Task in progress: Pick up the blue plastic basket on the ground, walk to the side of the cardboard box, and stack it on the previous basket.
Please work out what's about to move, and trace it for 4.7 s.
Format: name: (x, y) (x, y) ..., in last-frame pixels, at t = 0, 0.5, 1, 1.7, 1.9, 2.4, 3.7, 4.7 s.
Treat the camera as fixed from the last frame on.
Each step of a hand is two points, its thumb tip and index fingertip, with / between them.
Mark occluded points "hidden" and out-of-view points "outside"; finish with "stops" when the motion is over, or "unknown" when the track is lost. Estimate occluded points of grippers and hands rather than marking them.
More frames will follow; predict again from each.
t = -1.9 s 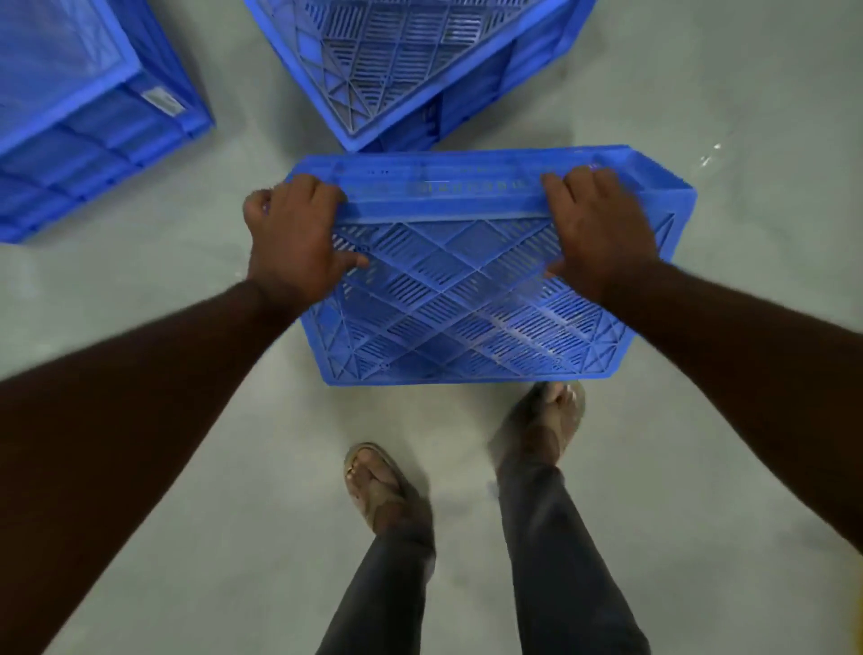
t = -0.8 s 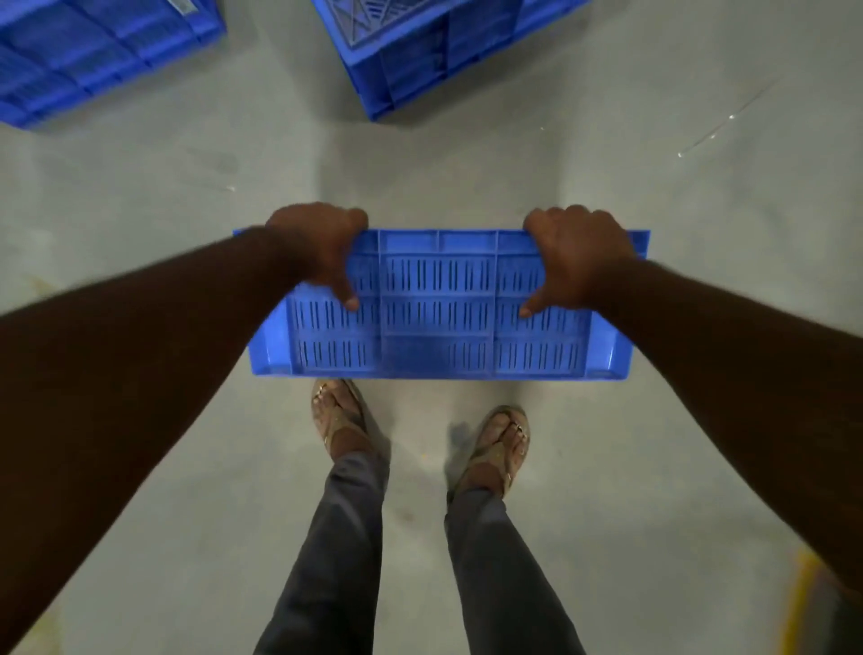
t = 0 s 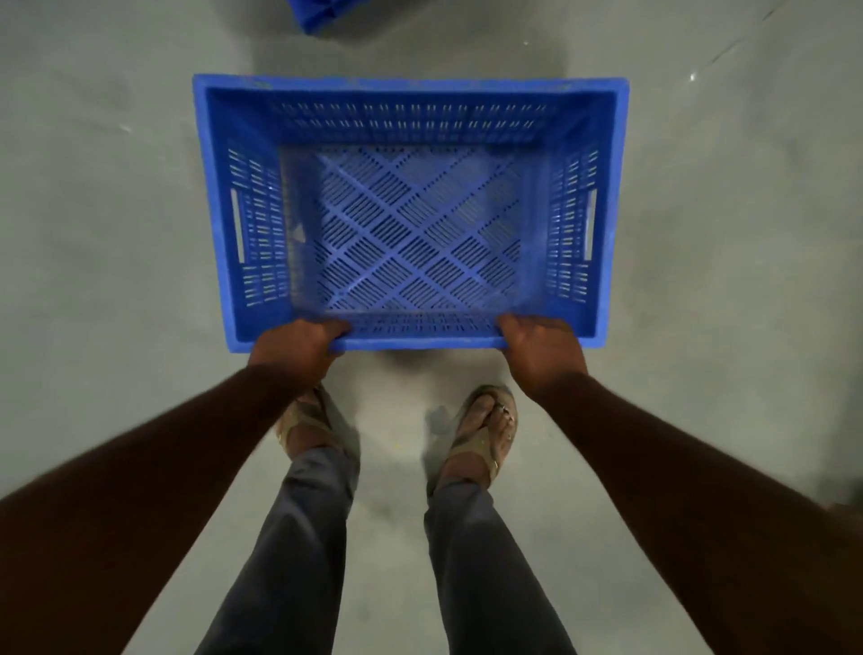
blue plastic basket: (413, 216) (396, 221) hidden hidden hidden hidden hidden outside
left hand: (349, 355)/(349, 328) (248, 239)/(244, 243) unknown
right hand: (496, 352)/(506, 330) (586, 236)/(604, 234) unknown

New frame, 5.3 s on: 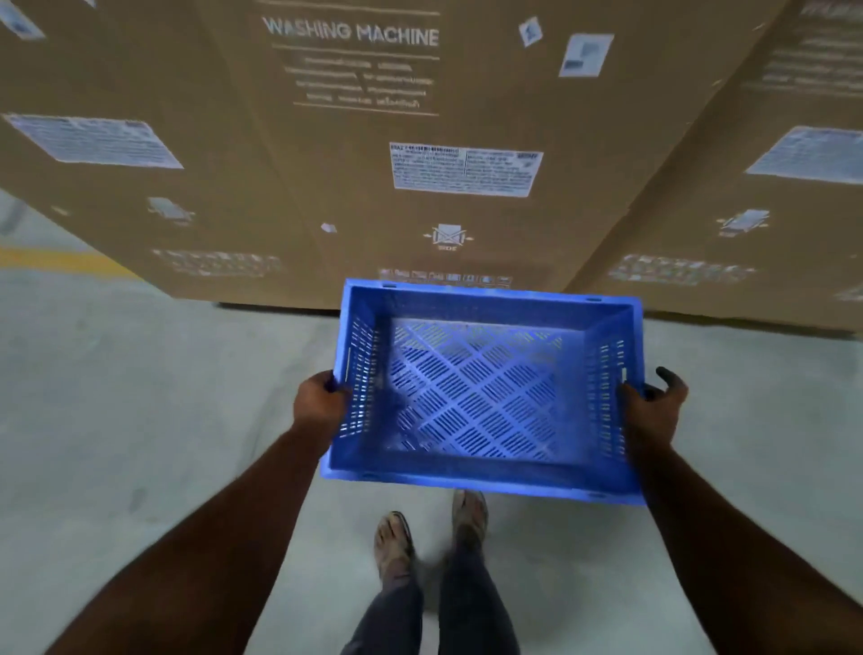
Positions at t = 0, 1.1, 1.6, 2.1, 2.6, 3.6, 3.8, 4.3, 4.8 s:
blue plastic basket: (485, 389) (470, 359) (476, 370) (474, 362) (469, 374) (472, 388) (465, 383) (473, 387) (463, 382)
left hand: (345, 396)/(342, 396) (382, 422)/(379, 430) (373, 416)/(381, 416) (387, 439)/(408, 430) (368, 438)/(390, 427) (374, 457)/(390, 449) (364, 448)/(381, 435) (393, 463)/(401, 448) (376, 448)/(387, 435)
right hand: (623, 385)/(658, 373) (544, 446)/(537, 435) (536, 465)/(529, 450) (554, 455)/(552, 442) (519, 477)/(512, 453) (520, 498)/(522, 475) (507, 485)/(509, 469) (531, 485)/(537, 468) (517, 489)/(519, 473)

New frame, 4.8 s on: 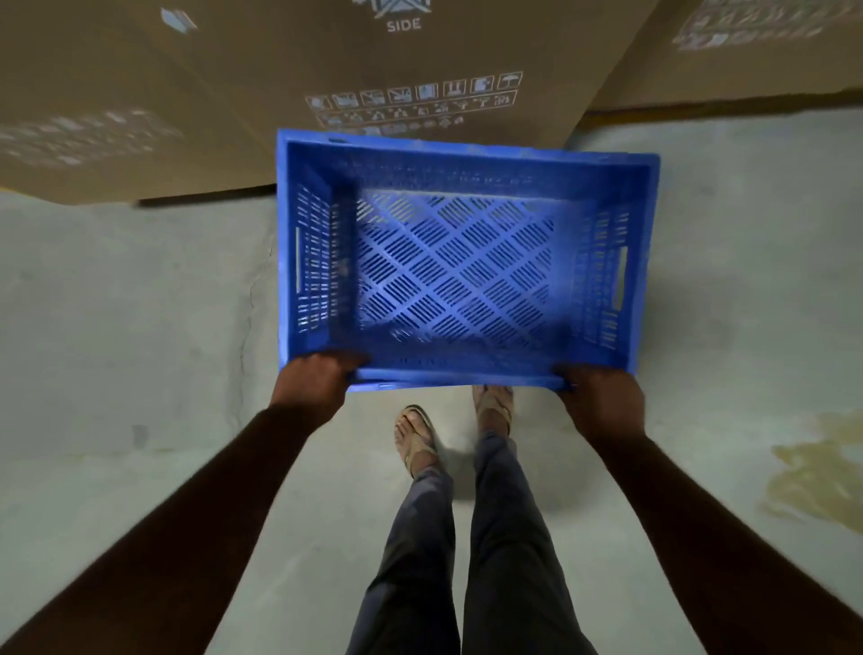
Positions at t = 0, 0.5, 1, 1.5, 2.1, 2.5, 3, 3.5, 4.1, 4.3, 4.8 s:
blue plastic basket: (464, 261) (485, 267) (456, 274) (467, 281) (464, 273) (470, 277) (490, 284) (465, 304) (475, 307) (475, 320) (473, 308)
left hand: (355, 374)/(369, 354) (404, 412)/(407, 387) (357, 395)/(365, 374) (363, 412)/(369, 385) (359, 394)/(371, 372) (377, 416)/(383, 391) (397, 431)/(399, 397) (384, 434)/(392, 406) (387, 451)/(395, 421) (392, 457)/(401, 431) (384, 440)/(382, 422)
right hand: (555, 393)/(556, 372) (607, 379)/(607, 352) (552, 398)/(558, 375) (568, 401)/(576, 381) (555, 402)/(555, 376) (579, 392)/(580, 367) (616, 409)/(619, 387) (577, 416)/(580, 391) (592, 417)/(595, 397) (588, 423)/(600, 412) (575, 413)/(593, 400)

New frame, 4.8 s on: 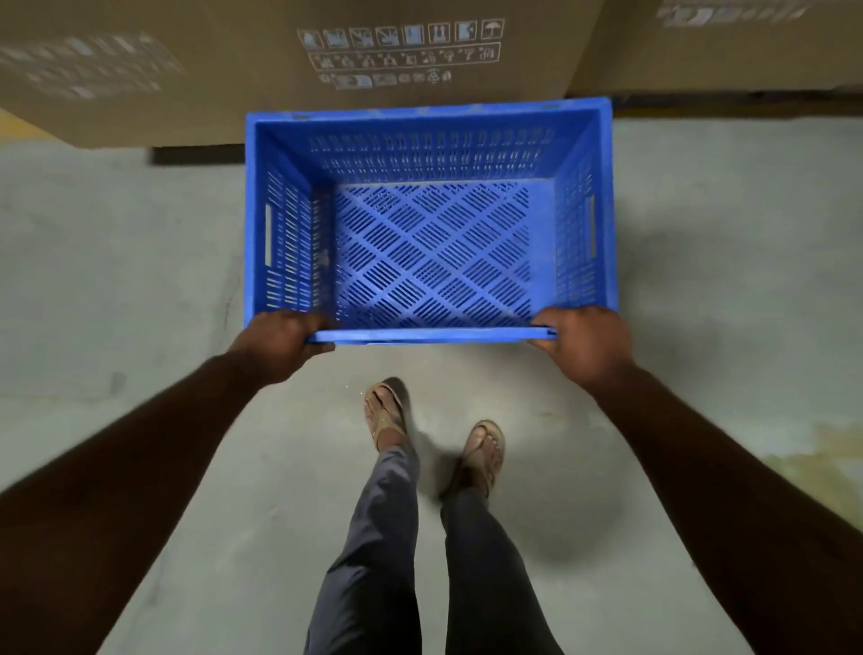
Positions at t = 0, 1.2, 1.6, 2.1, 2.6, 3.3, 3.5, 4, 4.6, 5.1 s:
blue plastic basket: (431, 226) (441, 245) (446, 245) (443, 246) (435, 250) (435, 250) (435, 250) (435, 250) hidden hidden
left hand: (329, 349)/(331, 333) (340, 362)/(344, 342) (345, 351)/(348, 338) (348, 345)/(350, 336) (350, 364)/(359, 346) outside unknown
right hand: (526, 338)/(547, 327) (537, 355)/(553, 341) (512, 340)/(535, 346) (510, 331)/(540, 350) (553, 362)/(550, 369) unknown

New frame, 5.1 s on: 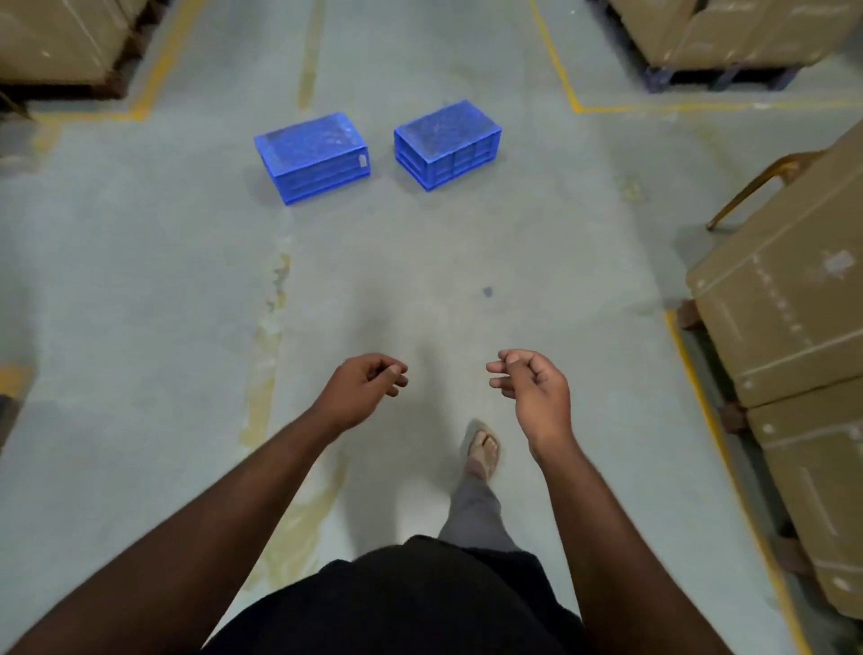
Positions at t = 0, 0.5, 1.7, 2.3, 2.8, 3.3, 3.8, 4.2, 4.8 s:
blue plastic basket: (448, 143) (448, 143) (448, 143) (447, 142) (446, 120) (442, 120) (444, 112) (450, 154) (449, 151)
left hand: (395, 369)/(405, 373) (465, 147)/(471, 151) (459, 11)/(459, 18) (433, 124)/(414, 120) (432, 104)/(424, 100) (441, 109)/(436, 111) (431, 103)/(418, 102) (448, 151)/(445, 155) (424, 136)/(413, 148)
right hand: (511, 364)/(498, 365) (536, 127)/(526, 131) (490, 7)/(488, 11) (456, 102)/(452, 99) (471, 91)/(467, 83) (476, 103)/(476, 100) (454, 83)/(449, 77) (474, 133)/(471, 138) (475, 114)/(481, 118)

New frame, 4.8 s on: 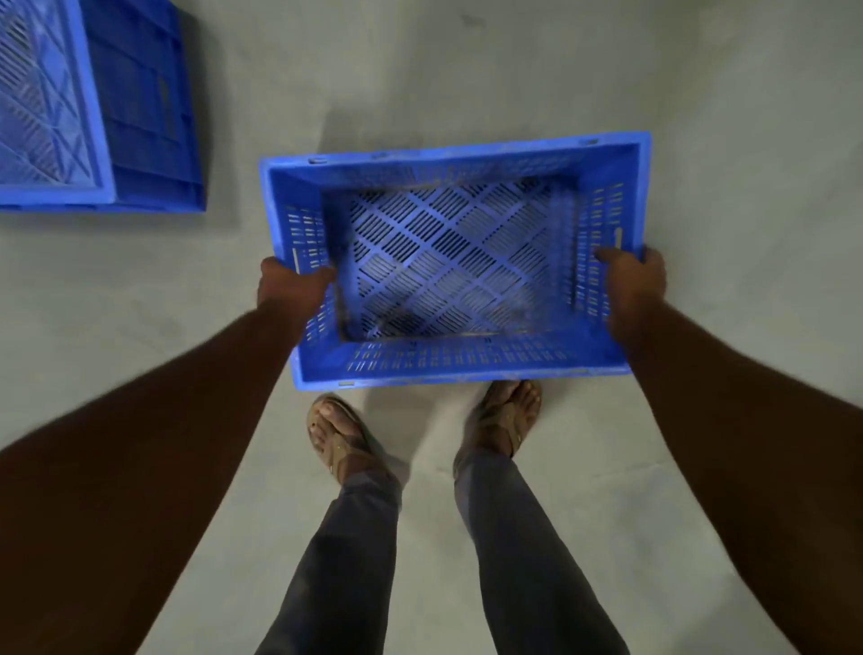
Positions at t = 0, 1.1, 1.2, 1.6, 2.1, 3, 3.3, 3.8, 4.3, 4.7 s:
blue plastic basket: (456, 259) hidden hidden hidden hidden outside outside outside outside outside

